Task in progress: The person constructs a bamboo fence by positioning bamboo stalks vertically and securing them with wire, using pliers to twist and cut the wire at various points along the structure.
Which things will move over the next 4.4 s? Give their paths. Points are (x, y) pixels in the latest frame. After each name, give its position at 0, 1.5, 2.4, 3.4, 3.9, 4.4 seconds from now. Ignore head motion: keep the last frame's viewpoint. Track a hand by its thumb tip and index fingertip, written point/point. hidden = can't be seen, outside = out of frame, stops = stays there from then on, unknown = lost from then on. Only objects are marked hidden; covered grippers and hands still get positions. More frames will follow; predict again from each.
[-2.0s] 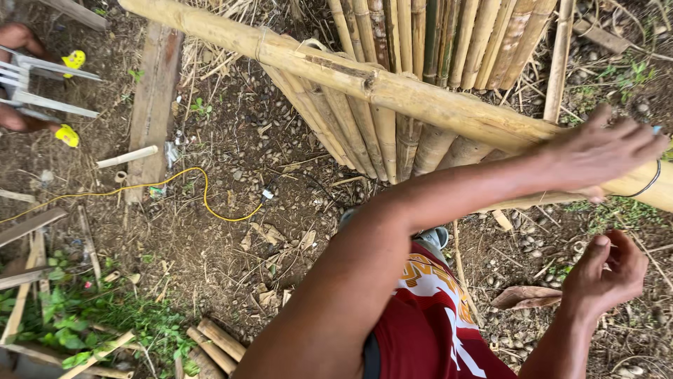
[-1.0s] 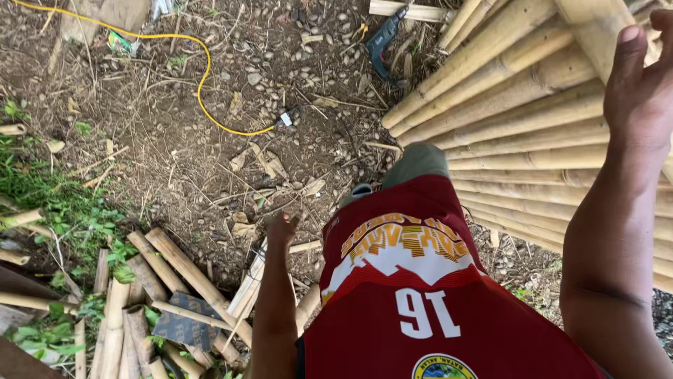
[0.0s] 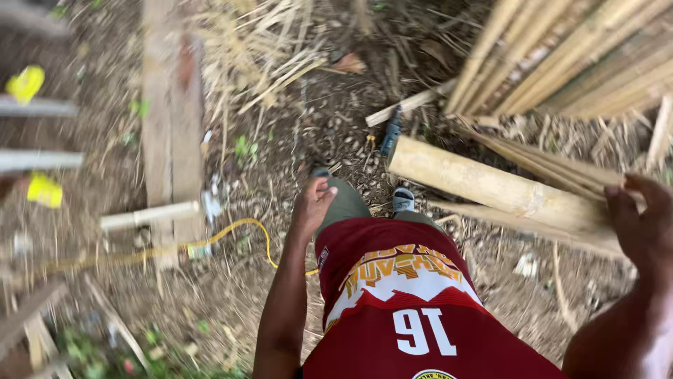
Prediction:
bamboo fence panel with top rail: (568, 200) outside outside outside outside outside
left hand: (334, 190)/(325, 180) (642, 204)/outside (652, 253)/outside (672, 235)/outside (671, 241)/outside (648, 238)/(668, 245)
right hand: (613, 192)/(626, 189) (560, 195)/(558, 201) (579, 163)/(563, 194) (554, 181)/(539, 224) (544, 171)/(531, 212) (558, 161)/(542, 210)

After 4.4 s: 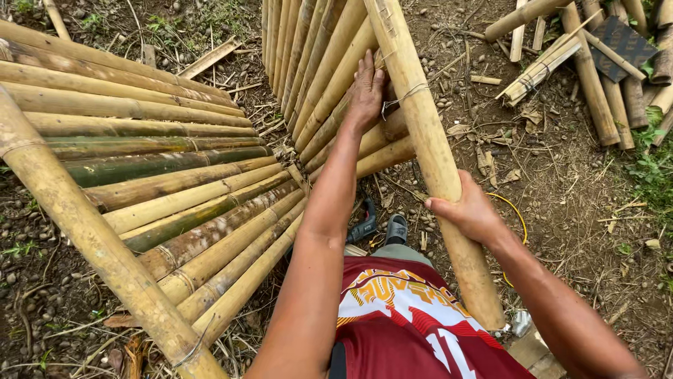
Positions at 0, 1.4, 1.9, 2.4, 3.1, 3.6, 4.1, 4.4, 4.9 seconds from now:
bamboo fence panel with top rail: (342, 58) (363, 95) (360, 104) (446, 103) (449, 127) (455, 96) (443, 91) (402, 66) (390, 16)
left hand: (382, 71)/(369, 50) (419, 156)/(378, 139) (419, 152)/(378, 137) (409, 160)/(388, 151) (441, 160)/(390, 144) (450, 173)/(413, 158) (464, 174)/(420, 156) (462, 170)/(427, 155) (462, 146)/(417, 140)
right hand: (429, 203)/(450, 173) (452, 195)/(467, 168) (439, 196)/(455, 171) (475, 206)/(435, 206) (437, 209)/(418, 203) (452, 223)/(432, 199) (422, 103)/(410, 63) (418, 84)/(397, 66) (415, 76)/(410, 70)

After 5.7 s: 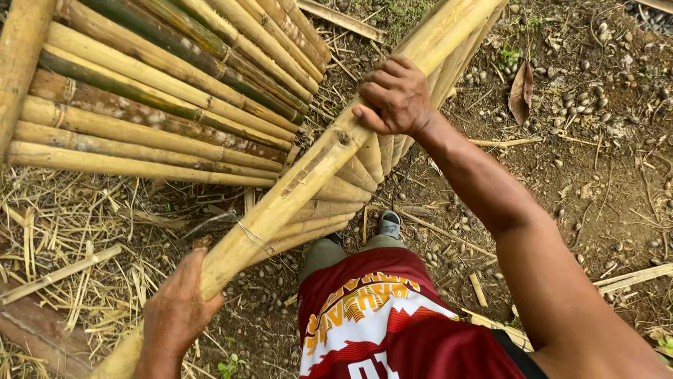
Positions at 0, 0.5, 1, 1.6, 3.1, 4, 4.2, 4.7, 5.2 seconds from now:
bamboo fence panel with top rail: (357, 142) (347, 136) (380, 115) (425, 65) (389, 100) (353, 151) (355, 147) (357, 143) (366, 143)
left hand: (224, 299)/(201, 256) (223, 294)/(198, 257) (262, 266)/(243, 231) outside (465, 10)/outside (474, 12)/outside (474, 11)/outside (492, 14)/(483, 7) (420, 198)/(416, 203)

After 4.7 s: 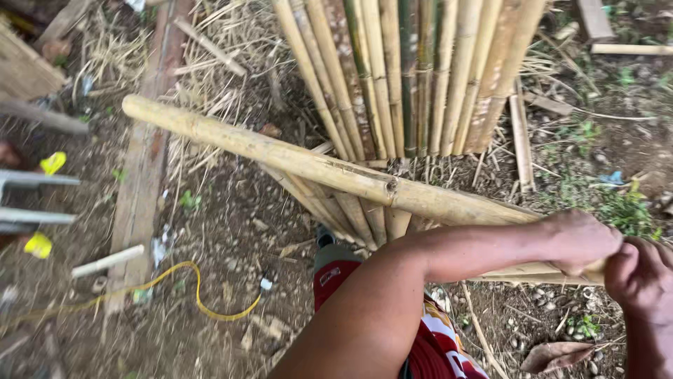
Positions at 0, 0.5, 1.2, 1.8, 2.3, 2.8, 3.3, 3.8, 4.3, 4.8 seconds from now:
bamboo fence panel with top rail: (405, 211) (411, 221) (349, 150) (332, 135) (328, 154) (339, 148) (342, 133) (344, 128) (347, 137) (329, 122)
piece of tie wire: hidden hidden (256, 137) (256, 137) (256, 137) (280, 144) (263, 144) (255, 141) (249, 103) (263, 108)
left hand: (581, 277)/(584, 267) (369, 272)/(364, 271) (265, 163)/(264, 139) (241, 165)/(263, 126) (224, 156)/(227, 130) (222, 153)/(228, 130) (229, 157)/(240, 133) (233, 148)/(250, 132) (235, 151)/(255, 131) (255, 131)/(272, 139)
right hand: (629, 269)/(618, 271) (631, 262)/(621, 269) (439, 184)/(447, 181) (326, 150)/(330, 157) (312, 159)/(329, 153) (298, 175)/(305, 151) (292, 165)/(298, 143) (242, 172)/(265, 161) (270, 125)/(277, 133) (280, 141)/(289, 158)

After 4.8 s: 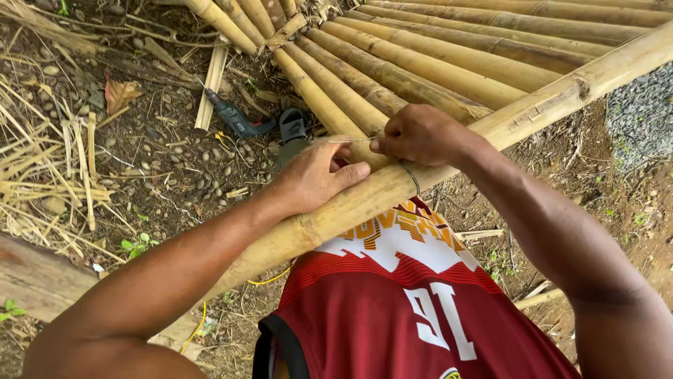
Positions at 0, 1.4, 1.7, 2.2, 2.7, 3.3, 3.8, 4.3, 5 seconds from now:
bamboo fence panel with top rail: (452, 74) (453, 72) (454, 76) (448, 78) (449, 75) (448, 80) (447, 71) (451, 81) (441, 95)
piece of tie wire: (360, 140) (384, 117) (382, 116) (381, 119) (382, 115) (380, 122) (381, 113) (388, 113) (393, 120)
left hand: (369, 174)/(352, 151) (384, 125)/(376, 138) (386, 122)/(380, 135) (383, 129)/(371, 139) (376, 135)/(378, 114) (374, 140)/(363, 138) (378, 111)/(354, 117) (374, 141)/(390, 121) (386, 134)/(357, 143)
right hand: (373, 146)/(397, 153) (396, 127)/(403, 133) (387, 126)/(397, 130) (390, 125)/(399, 129) (386, 128)/(391, 129) (385, 128)/(395, 129) (382, 129)/(389, 121) (454, 109)/(472, 112) (490, 97)/(496, 103)

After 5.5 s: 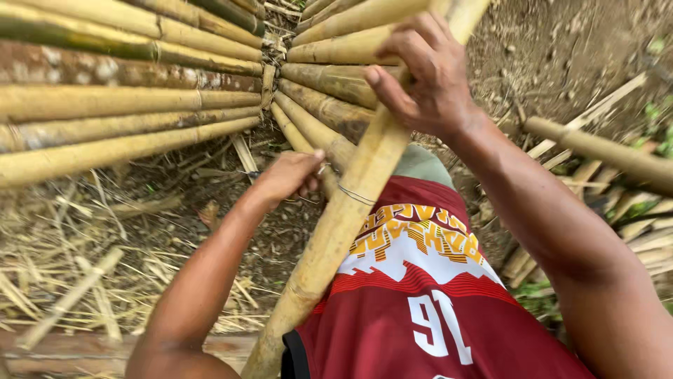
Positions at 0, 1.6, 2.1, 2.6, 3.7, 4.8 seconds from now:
bamboo fence panel with top rail: (352, 74) (395, 73) (296, 85) (327, 178) stops
left hand: (325, 157)/(319, 177) (433, 140)/(436, 83) (335, 177)/(293, 145) (384, 268)/(378, 256) (356, 311)/(342, 307) (316, 320)/(308, 318)
right hand: (377, 73)/(393, 57) (455, 296)/(452, 297) (442, 318)/(437, 320) (448, 267)/(448, 260) (384, 258)/(385, 249) (294, 199)/(293, 192)

